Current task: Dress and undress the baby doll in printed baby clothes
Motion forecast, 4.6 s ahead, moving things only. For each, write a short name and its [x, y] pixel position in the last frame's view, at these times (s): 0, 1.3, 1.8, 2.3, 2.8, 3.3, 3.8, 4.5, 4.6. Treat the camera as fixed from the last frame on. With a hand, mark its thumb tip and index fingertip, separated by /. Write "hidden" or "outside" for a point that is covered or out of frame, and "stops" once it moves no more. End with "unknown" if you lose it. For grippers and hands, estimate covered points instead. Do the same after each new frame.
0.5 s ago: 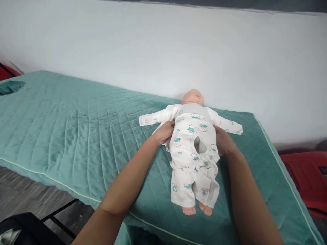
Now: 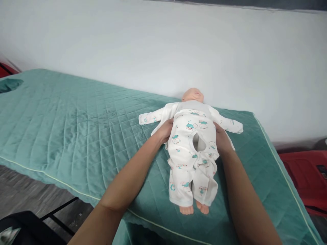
left hand: [184, 125]/[185, 125] [174, 123]/[178, 121] [177, 116]/[179, 114] [183, 118]/[183, 116] [184, 110]/[182, 112] [181, 111]/[179, 113] [174, 119]/[175, 121] [169, 120]/[170, 118] [169, 119]/[171, 118]
right hand: [201, 131]/[201, 126] [207, 129]/[208, 126] [210, 123]/[208, 121] [205, 122]/[205, 122] [203, 116]/[207, 123] [208, 114]/[207, 119] [208, 130]/[206, 128] [206, 126]/[204, 127] [206, 126]/[205, 128]

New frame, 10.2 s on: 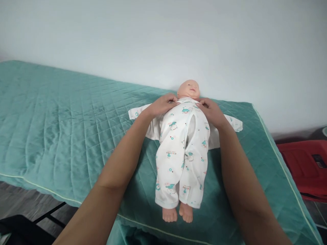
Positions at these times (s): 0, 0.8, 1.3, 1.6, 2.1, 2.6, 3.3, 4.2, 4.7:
white printed baby pants: [183, 150] [182, 144] [185, 152] [187, 155] [188, 166] [188, 154] [186, 174] [183, 169] [183, 169]
white printed baby shirt: [155, 127] [155, 127] [155, 127] [155, 127] [155, 127] [155, 127] [155, 127] [155, 127] [184, 123]
left hand: [180, 103]/[176, 107] [174, 103]/[176, 101] [189, 204]/[196, 185] [189, 198]/[193, 190] [184, 226]/[192, 221] [161, 202]/[167, 191] [153, 234]/[160, 235] [163, 145]/[163, 146] [148, 131]/[144, 128]
right hand: [197, 104]/[200, 109] [203, 111]/[201, 106] [195, 206]/[197, 193] [200, 199]/[195, 197] [209, 225]/[204, 219] [184, 216]/[174, 203] [185, 234]/[176, 230] [208, 157]/[205, 158] [225, 141]/[222, 140]

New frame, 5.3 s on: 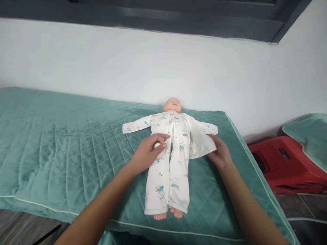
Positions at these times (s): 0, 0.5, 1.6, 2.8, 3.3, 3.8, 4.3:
white printed baby shirt: [173, 131] [172, 135] stops
left hand: [166, 145]/[163, 148] [162, 118]/[164, 119] [172, 111]/[174, 113] [171, 111]/[173, 111] [174, 111]/[171, 111] [171, 114]/[173, 112] [170, 116]/[173, 116]
right hand: [210, 135]/[208, 133] [184, 138]/[182, 138] [180, 114]/[182, 116] [176, 112]/[173, 112] [172, 115]/[173, 113] [169, 119]/[169, 113] [172, 116]/[171, 116]

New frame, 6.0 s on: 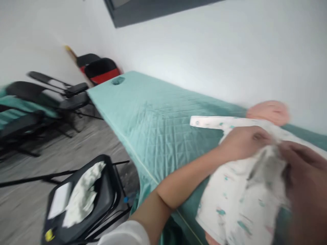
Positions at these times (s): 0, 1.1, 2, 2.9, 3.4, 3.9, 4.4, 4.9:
white printed baby shirt: [261, 140] [268, 147] [264, 146] [265, 145] [272, 146] [271, 147] [270, 146] [269, 146]
left hand: [271, 143]/[274, 148] [282, 146]/[260, 138] [271, 149]/[264, 141] [256, 157]/[254, 163] [292, 162]/[277, 162] [278, 160]/[273, 160] [277, 161]/[268, 158] [270, 163]/[269, 159]

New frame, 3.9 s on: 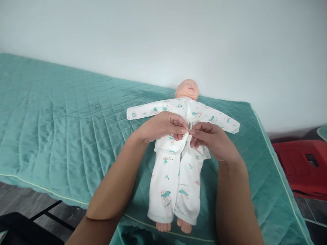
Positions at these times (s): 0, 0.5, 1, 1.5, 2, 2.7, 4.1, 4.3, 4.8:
left hand: [188, 132]/[187, 133] [189, 133]/[185, 132] [186, 136]/[185, 133] [181, 138]/[185, 134] [182, 139]/[184, 136] [182, 138]/[182, 132] [181, 139]/[183, 134] [180, 140]/[183, 136] [176, 139]/[180, 141]
right hand: [189, 131]/[192, 138] [190, 128]/[189, 135] [187, 131]/[188, 134] [184, 137]/[188, 134] [184, 138]/[188, 133] [184, 137]/[188, 134] [184, 135]/[187, 135] stops

